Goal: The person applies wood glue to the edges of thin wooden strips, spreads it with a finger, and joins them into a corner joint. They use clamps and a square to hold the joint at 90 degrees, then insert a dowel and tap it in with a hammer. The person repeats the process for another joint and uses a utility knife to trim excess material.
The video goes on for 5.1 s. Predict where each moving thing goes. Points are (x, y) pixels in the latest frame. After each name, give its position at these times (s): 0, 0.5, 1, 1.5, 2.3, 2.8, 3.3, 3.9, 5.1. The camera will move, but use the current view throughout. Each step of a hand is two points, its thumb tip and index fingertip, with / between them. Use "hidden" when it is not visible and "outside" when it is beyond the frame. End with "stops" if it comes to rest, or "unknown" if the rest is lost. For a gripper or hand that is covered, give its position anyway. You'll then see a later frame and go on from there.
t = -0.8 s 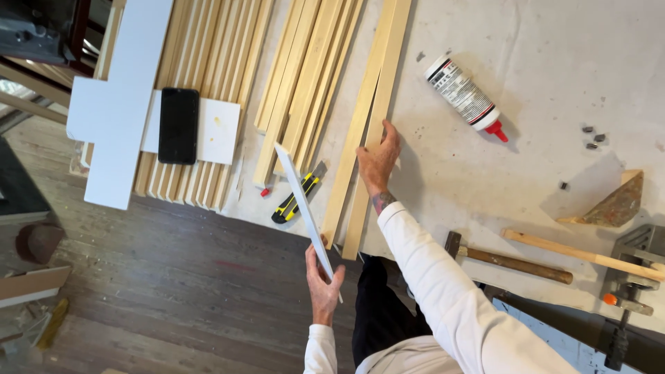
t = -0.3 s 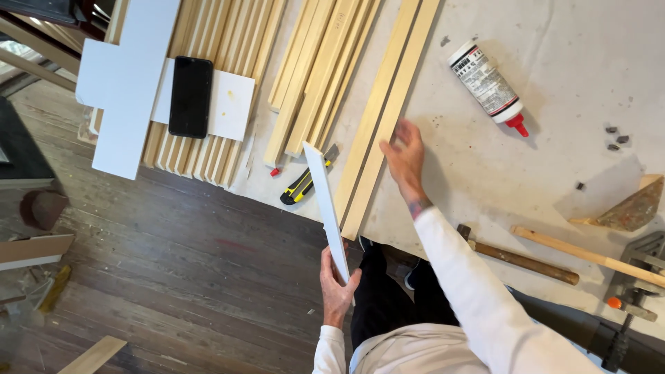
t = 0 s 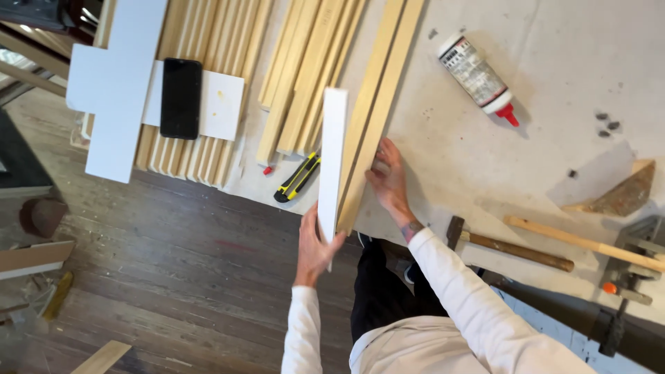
white rectangular panel: (332, 166) (344, 156) (402, 168) (406, 159) stops
yellow and black utility knife: (298, 178) (298, 178) (298, 178) (298, 178) (298, 178) (303, 174) (455, 234) outside outside
long pale wooden strip: (386, 91) (396, 82) stops
left hand: (348, 238)/(321, 210) (353, 225)/(326, 198) (408, 230)/(378, 196) (517, 259)/(511, 225) (550, 247)/(571, 232) (309, 196)/(292, 176) (464, 249)/(457, 231) outside (629, 277)/(649, 258)
right hand: (368, 174)/(389, 142) (369, 180)/(381, 151) (472, 292)/(469, 292) (602, 353)/outside (560, 304)/(563, 295) (588, 319)/(577, 309) (613, 304)/(617, 286) outside outside

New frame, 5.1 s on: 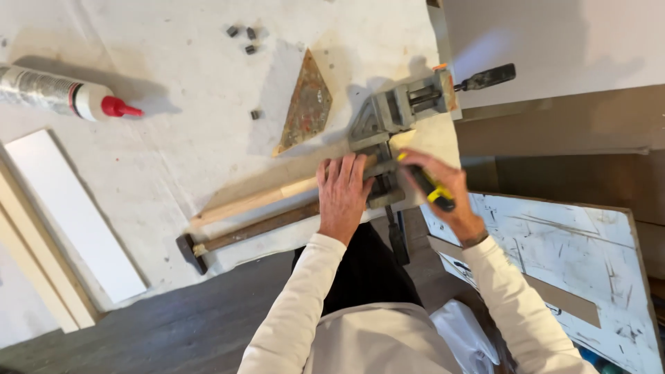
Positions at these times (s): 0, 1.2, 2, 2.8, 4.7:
yellow and black utility knife: (426, 183) (433, 174) (440, 298) outside outside
left hand: (370, 177)/(362, 154) (369, 180)/(362, 157) (401, 236)/(408, 234) outside outside
right hand: (402, 167)/(399, 156) (411, 164)/(408, 152) (427, 287)/(414, 278) outside outside

